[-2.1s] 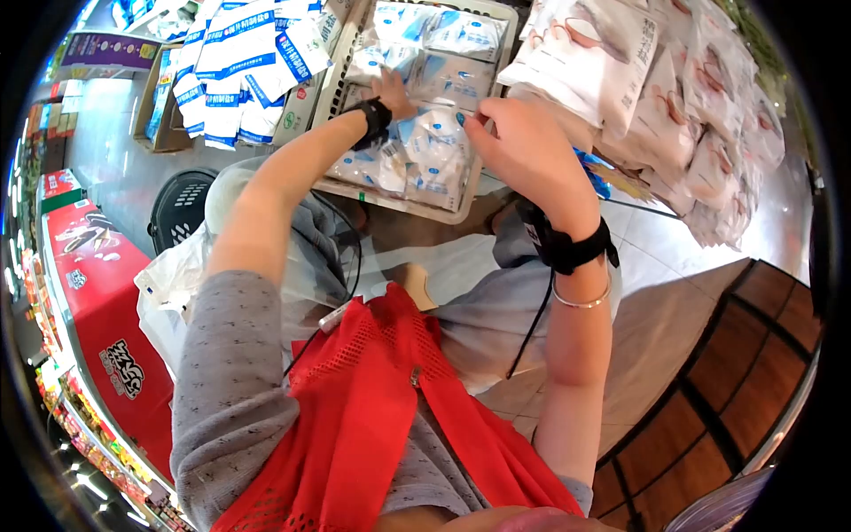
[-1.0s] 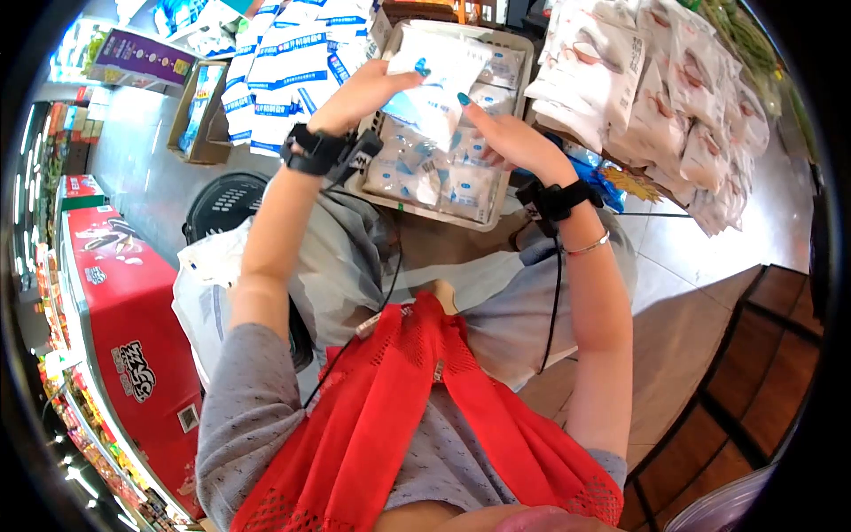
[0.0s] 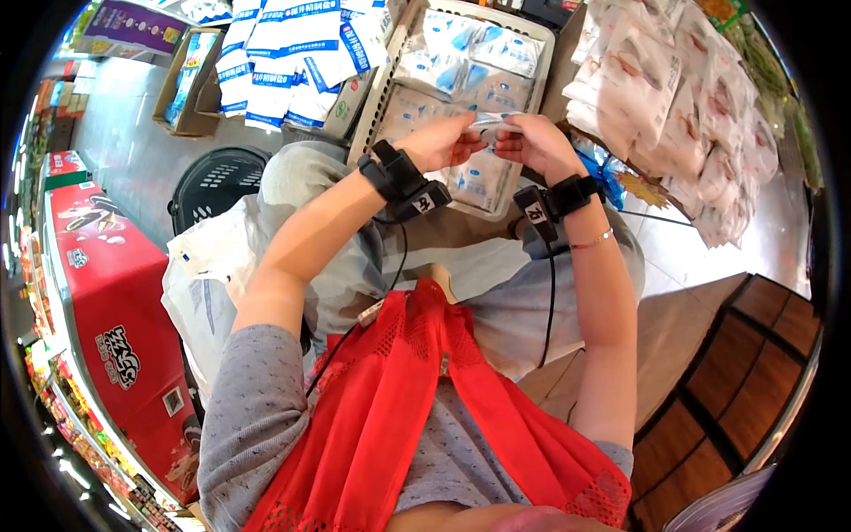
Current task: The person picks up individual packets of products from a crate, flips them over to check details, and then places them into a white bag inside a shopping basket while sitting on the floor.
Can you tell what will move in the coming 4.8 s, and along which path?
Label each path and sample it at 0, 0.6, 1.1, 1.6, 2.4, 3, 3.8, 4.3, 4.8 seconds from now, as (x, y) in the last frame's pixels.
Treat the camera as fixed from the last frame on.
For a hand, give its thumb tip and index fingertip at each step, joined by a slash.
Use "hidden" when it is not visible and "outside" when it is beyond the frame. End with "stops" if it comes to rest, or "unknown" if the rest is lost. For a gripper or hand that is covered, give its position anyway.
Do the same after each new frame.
white and blue salt packet: (491, 126) (491, 122) (482, 94) (423, 87) (421, 93) (416, 107) stops
white and blue salt packet: (435, 166) (435, 166) (435, 166) (435, 166) (435, 166) (435, 166) (430, 164) (498, 47) (535, 108)
left hand: (470, 111)/(478, 123) (472, 115)/(472, 117) (454, 79)/(493, 94) (413, 68)/(426, 65) (396, 85)/(407, 82) (394, 124)/(393, 118) (424, 131)/(417, 131) (468, 60)/(459, 56) (454, 72)/(455, 66)
right hand: (508, 117)/(501, 126) (510, 106)/(509, 109) (511, 87)/(506, 98) (492, 98)/(491, 110) (485, 124)/(490, 136) (492, 121)/(495, 135) (486, 134)/(492, 149) (546, 71)/(461, 98) (599, 79)/(517, 46)

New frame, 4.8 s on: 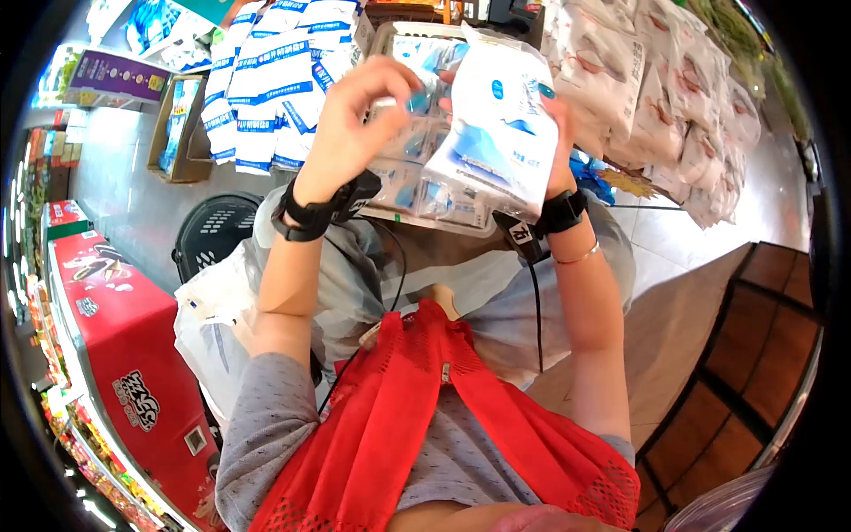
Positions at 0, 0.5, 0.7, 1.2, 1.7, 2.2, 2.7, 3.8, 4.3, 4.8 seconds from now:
white and blue salt packet: (496, 126) (440, 130) (440, 117) (471, 126) (450, 111) (454, 86) (442, 95) (389, 182) stops
left hand: (407, 109)/(408, 103) (406, 79)/(433, 84) (414, 81)/(426, 90) (449, 110)/(458, 113) (449, 123)/(458, 116) (426, 137)/(446, 105) (375, 68)/(398, 65) (442, 179)/(421, 149) (414, 197)/(407, 166) (423, 160)/(422, 154)
right hand: (549, 87)/(467, 70) (447, 133)/(451, 95) (461, 97)/(457, 98) (517, 81)/(491, 101) (466, 111)/(459, 116) (499, 85)/(483, 94) (480, 111)/(482, 98) (501, 153)/(519, 153) (502, 144)/(523, 150) (484, 132)/(501, 130)

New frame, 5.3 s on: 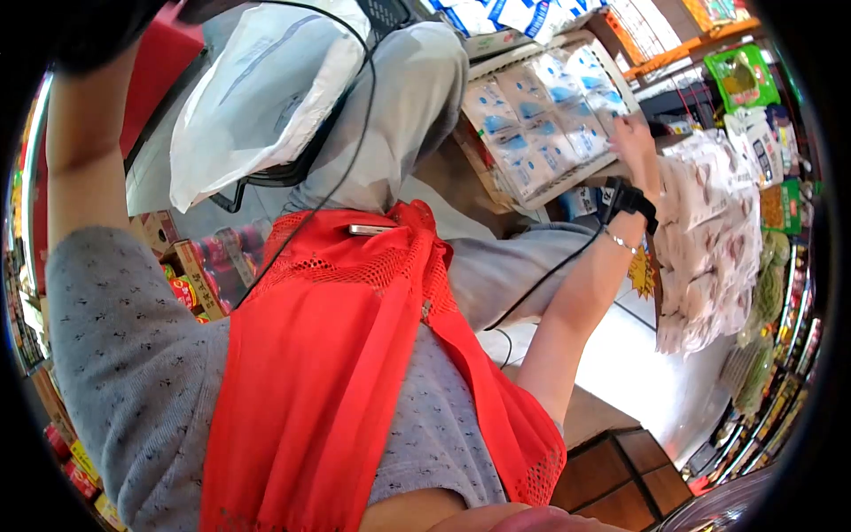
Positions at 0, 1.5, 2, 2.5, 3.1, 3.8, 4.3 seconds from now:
white and blue salt packet: hidden hidden hidden (253, 43) (582, 87) (577, 160) (530, 121)
white and blue salt packet: hidden hidden hidden (258, 27) (631, 89) (610, 124) (680, 157)

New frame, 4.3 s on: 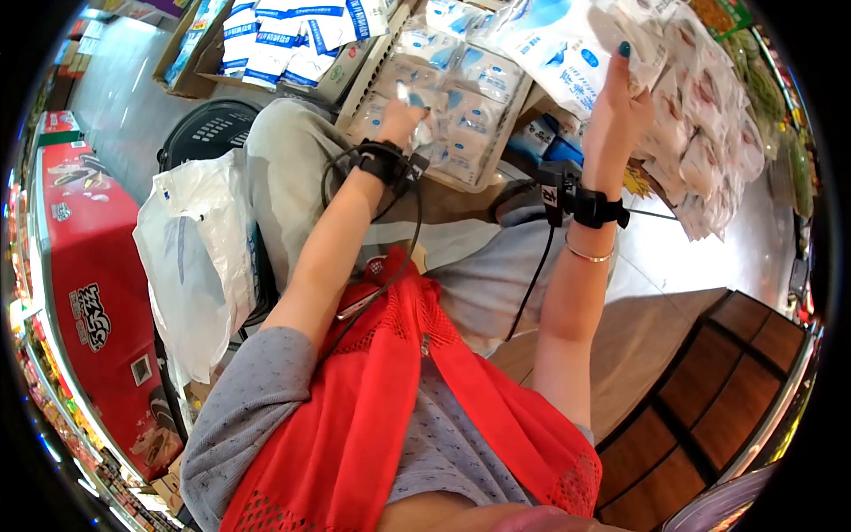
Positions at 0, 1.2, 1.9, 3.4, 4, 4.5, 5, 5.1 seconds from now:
white and blue salt packet: (418, 117) (473, 105) stops
white and blue salt packet: (561, 51) (586, 57) (566, 43) (460, 95) (468, 132) (459, 145) stops
left hand: (431, 111)/(427, 109) (504, 112)/(491, 84) (493, 132)/(496, 105) (432, 104)/(432, 101) (445, 138)/(438, 134) (471, 162)/(477, 120) (465, 178)/(476, 132) (468, 176)/(476, 130)
right hand: (620, 54)/(604, 60) (650, 48)/(643, 43) (621, 38)/(608, 51) (557, 62)/(544, 83) (562, 72)/(555, 88) (556, 74)/(553, 91) (550, 73)/(551, 91) (547, 73)/(550, 99)

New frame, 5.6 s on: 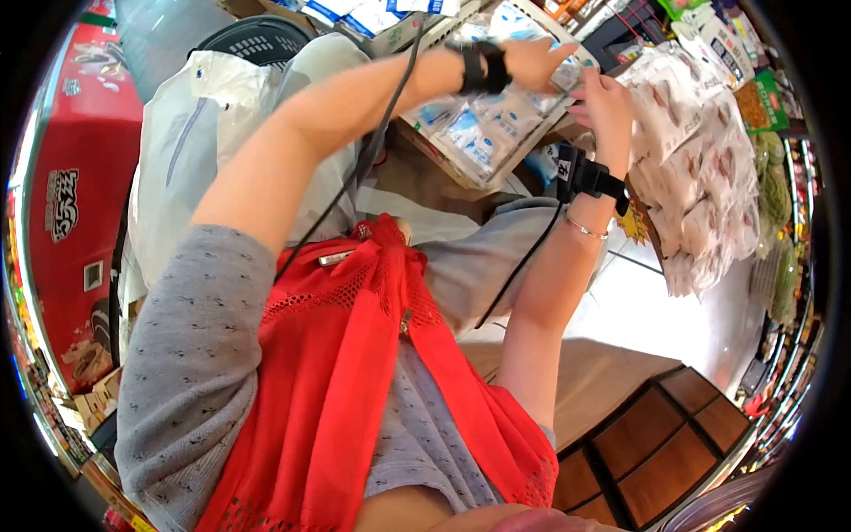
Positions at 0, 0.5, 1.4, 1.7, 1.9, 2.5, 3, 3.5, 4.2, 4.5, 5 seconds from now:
large white plastic bag: (206, 146) (206, 146) (206, 146) (222, 162) (218, 164) (219, 191) (233, 195) (247, 205) (241, 203) (225, 188) (195, 172)
right hand: (589, 68)/(580, 88) (594, 68)/(584, 87) (527, 94)/(539, 113) (518, 100)/(523, 120) (506, 93)/(513, 114) (492, 88)/(501, 105) (484, 88)/(495, 103) (484, 88)/(495, 101) (460, 84)/(469, 90) (475, 86)/(481, 90) (495, 96)/(503, 102)

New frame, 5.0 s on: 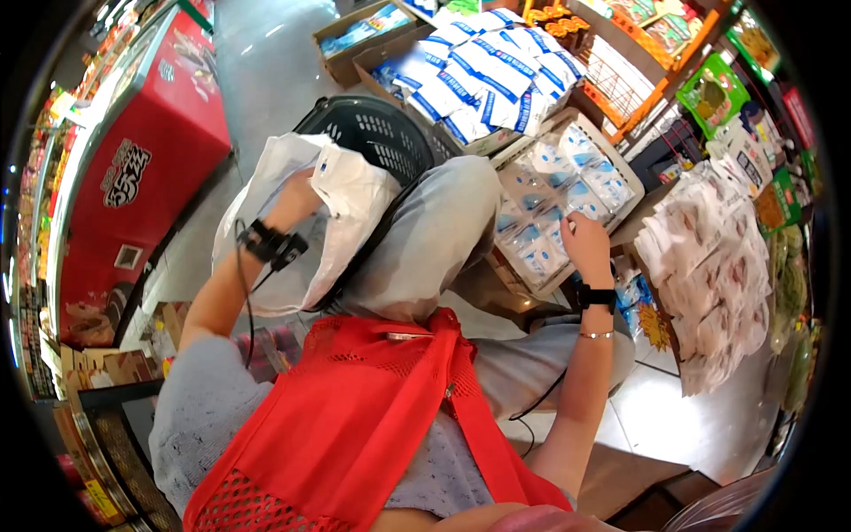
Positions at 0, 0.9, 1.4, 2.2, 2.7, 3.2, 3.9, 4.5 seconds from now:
white and blue salt packet: hidden (656, 155) (598, 150) (547, 236) hidden hidden (535, 226) (535, 226)
white and blue salt packet: hidden (622, 209) (585, 223) (617, 247) (564, 258) (559, 223) (563, 251) (567, 261)
left hand: (337, 195)/(333, 180) (635, 116)/(648, 98) (580, 138)/(581, 152) (536, 226)/(540, 235) (568, 238)/(567, 228) (541, 195)/(553, 197) (529, 231)/(530, 246) (537, 232)/(559, 255)
right hand: (565, 220)/(569, 225) (629, 207)/(587, 180) (590, 217)/(579, 206) (632, 240)/(617, 236) (584, 252)/(572, 249) (593, 231)/(573, 227) (595, 228)/(600, 245) (601, 229)/(599, 250)

